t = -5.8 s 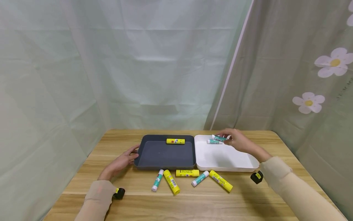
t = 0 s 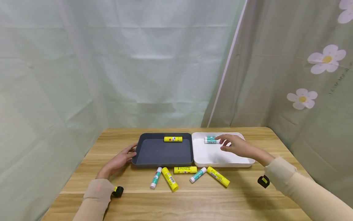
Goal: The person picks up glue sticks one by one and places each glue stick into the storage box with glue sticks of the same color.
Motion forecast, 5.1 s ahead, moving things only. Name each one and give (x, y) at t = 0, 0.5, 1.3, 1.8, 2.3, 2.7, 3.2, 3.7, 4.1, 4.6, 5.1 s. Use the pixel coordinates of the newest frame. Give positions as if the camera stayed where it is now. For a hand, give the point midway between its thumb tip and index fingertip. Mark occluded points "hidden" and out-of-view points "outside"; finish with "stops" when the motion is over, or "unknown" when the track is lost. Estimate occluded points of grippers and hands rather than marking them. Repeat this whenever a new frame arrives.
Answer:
yellow glue stick: (218, 177) (218, 177) (218, 177) (218, 177) (218, 177) (218, 177) (217, 176) (218, 176) (217, 173) (215, 170) (214, 168)
right hand: (212, 145) (213, 153) (213, 163) (212, 169) (209, 175) (208, 174) (208, 175) (209, 175) (209, 174) (208, 171) (206, 169)

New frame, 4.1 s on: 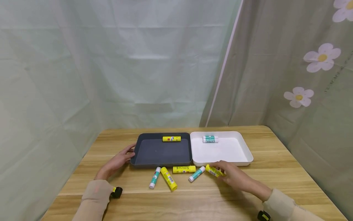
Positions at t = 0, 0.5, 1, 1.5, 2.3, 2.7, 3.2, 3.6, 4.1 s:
yellow glue stick: (216, 172) (214, 169) (213, 167) (210, 164) (205, 157) (202, 153) (197, 148) (194, 146) (190, 143)
right hand: (208, 173) (206, 170) (205, 168) (203, 165) (198, 158) (194, 154) (190, 149) (187, 147) (182, 143)

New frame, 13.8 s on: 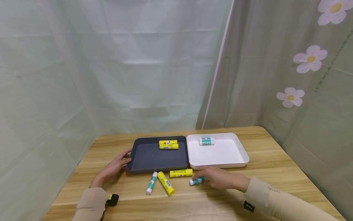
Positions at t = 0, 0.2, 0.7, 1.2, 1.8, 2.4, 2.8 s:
green and white glue stick: (198, 181) (198, 181) (198, 182) (199, 179) (201, 171) (205, 163) (206, 158)
right hand: (193, 182) (193, 183) (191, 183) (191, 180) (195, 173) (199, 164) (200, 159)

